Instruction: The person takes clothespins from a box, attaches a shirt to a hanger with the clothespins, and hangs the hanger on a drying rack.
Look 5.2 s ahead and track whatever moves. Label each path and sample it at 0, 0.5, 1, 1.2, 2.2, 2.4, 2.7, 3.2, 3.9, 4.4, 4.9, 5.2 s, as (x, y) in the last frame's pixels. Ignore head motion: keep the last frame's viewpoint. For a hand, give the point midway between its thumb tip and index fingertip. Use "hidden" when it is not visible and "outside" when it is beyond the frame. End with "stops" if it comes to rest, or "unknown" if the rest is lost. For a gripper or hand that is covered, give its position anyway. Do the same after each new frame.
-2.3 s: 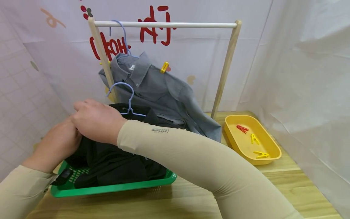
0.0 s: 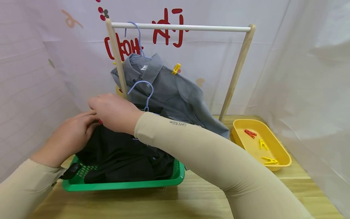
light blue hanger: (147, 106) (146, 107) (148, 107) (148, 108) (144, 100) (143, 107) (141, 107) stops
red clothespin: (100, 122) hidden hidden hidden (95, 113) (95, 114) stops
left hand: (99, 121) (97, 122) (96, 120) (97, 119) (93, 125) (92, 125) (94, 122) stops
right hand: (95, 116) (92, 116) (93, 115) (92, 115) (123, 124) (157, 111) (211, 89) (246, 95) (251, 124) (254, 140) (258, 141) (260, 142)

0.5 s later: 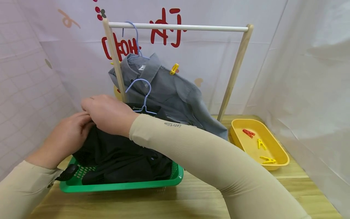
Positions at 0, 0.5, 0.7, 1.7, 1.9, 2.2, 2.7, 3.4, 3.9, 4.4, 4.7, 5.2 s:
light blue hanger: (144, 107) (146, 108) (146, 108) (142, 100) (141, 107) stops
red clothespin: (249, 133) (249, 133) (249, 133) (249, 133) (249, 133) (249, 133) (249, 133) (249, 133) (246, 131) (247, 132) (247, 132) (249, 126)
right hand: (89, 116) (90, 116) (90, 115) (121, 125) (155, 112) (209, 89) (244, 94) (249, 124) (253, 139) (257, 141) (258, 142) (253, 132)

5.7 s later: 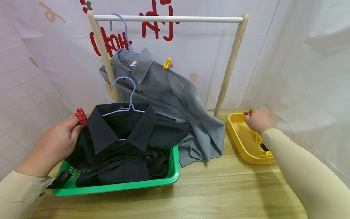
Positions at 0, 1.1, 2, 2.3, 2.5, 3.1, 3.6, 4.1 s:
red clothespin: (248, 113) (229, 96) (200, 101) (188, 106) (179, 110) (166, 117) (164, 119) (164, 119)
right hand: (251, 117) (234, 96) (205, 100) (193, 104) (183, 108) (171, 115) (168, 116) (165, 118)

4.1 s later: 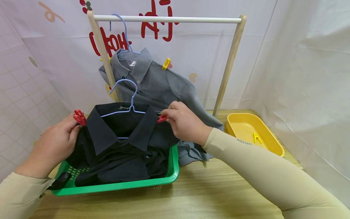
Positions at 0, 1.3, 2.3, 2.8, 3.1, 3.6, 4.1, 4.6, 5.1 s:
black button-up shirt: (125, 148) (124, 148) (128, 145) (137, 140) (144, 138) (157, 132) (171, 129) (183, 127) (194, 125)
light blue hanger: (132, 107) (131, 109) (140, 104) (155, 95) (165, 91) (186, 83) (209, 79) (227, 77) (244, 75)
red clothespin: (80, 117) (78, 119) (90, 118) (101, 105) (111, 101) (132, 91) (159, 82) (181, 76) (198, 74)
red clothespin: (164, 119) (165, 117) (176, 111) (190, 106) (199, 103) (219, 99) (238, 97) (254, 95) (270, 93)
green plastic basket: (119, 170) (119, 170) (119, 170) (119, 170) (119, 170) (121, 158) (122, 157) stops
left hand: (81, 121) (82, 121) (77, 126) (78, 141) (75, 149) stops
right hand: (165, 118) (166, 123) (176, 116) (190, 110) (199, 107) (216, 103) (234, 100) (250, 100) (265, 98)

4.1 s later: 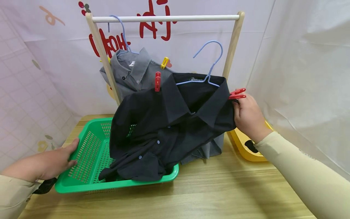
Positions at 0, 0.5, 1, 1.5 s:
black button-up shirt: (171, 128) (183, 126) (194, 123) (201, 124)
light blue hanger: (208, 77) (226, 74) (243, 72) (252, 71)
red clothespin: (157, 82) (180, 75) (197, 73) (206, 71)
red clothespin: (237, 94) (254, 93) (270, 90) (279, 89)
right hand: (233, 98) (250, 97) (265, 95) (274, 94)

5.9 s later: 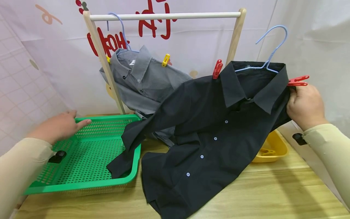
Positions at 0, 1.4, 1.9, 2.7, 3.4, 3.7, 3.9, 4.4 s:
light blue hanger: (267, 64) (263, 66) (262, 66) (261, 68) stops
red clothespin: (217, 69) (214, 70) (214, 70) (212, 72) stops
red clothespin: (298, 81) (294, 83) (294, 84) (291, 85) stops
right hand: (296, 88) (291, 89) (291, 90) (290, 91) stops

